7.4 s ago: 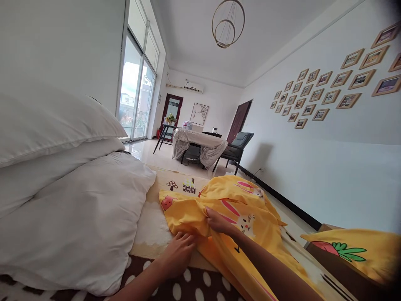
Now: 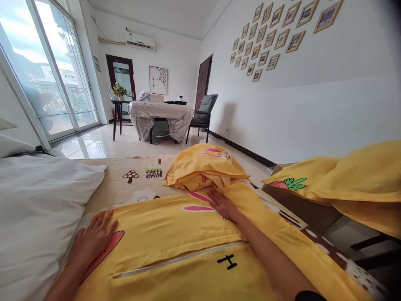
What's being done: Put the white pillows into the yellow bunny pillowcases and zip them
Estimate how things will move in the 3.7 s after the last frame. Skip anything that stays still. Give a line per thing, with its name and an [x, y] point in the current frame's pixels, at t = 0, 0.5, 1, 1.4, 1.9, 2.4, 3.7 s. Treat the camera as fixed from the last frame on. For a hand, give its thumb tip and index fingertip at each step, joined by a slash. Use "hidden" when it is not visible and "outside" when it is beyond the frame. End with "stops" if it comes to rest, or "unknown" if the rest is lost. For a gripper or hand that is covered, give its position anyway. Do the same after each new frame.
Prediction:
right hand: [210, 200]/[206, 192] [237, 191]/[240, 185] [139, 228]/[135, 215] [172, 216]/[170, 205] [233, 201]/[232, 192] unknown

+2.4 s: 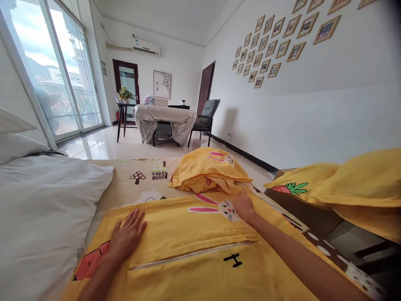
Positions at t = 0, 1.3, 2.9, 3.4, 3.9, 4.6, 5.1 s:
yellow bunny pillowcase: [200, 253] [197, 248] [206, 258] [208, 259] [211, 250] [213, 254] [214, 249]
left hand: [142, 223]/[142, 212] [120, 224]/[121, 214] outside/[216, 275] unknown

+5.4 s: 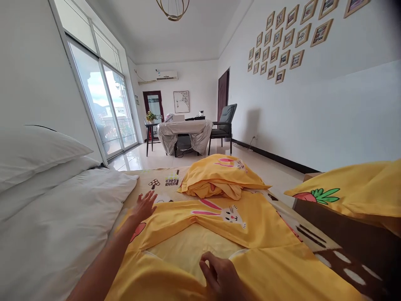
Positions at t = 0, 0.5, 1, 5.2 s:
yellow bunny pillowcase: [207, 255] [200, 258] [202, 258] [135, 261]
white pillow: [69, 227] [69, 227] hidden outside
right hand: [200, 261]/[201, 270] [197, 267]/[199, 280] [197, 269]/[198, 283] [256, 233]/[254, 196]

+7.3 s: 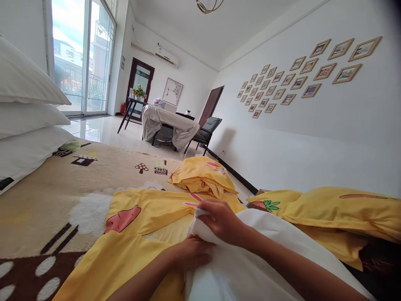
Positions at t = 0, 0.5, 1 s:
white pillow: [263, 263] [270, 278] [281, 274]
left hand: [209, 262]/[217, 250] [193, 273]/[206, 269] [185, 251]/[196, 255]
right hand: [202, 217]/[200, 220] outside [231, 291]/[219, 289]

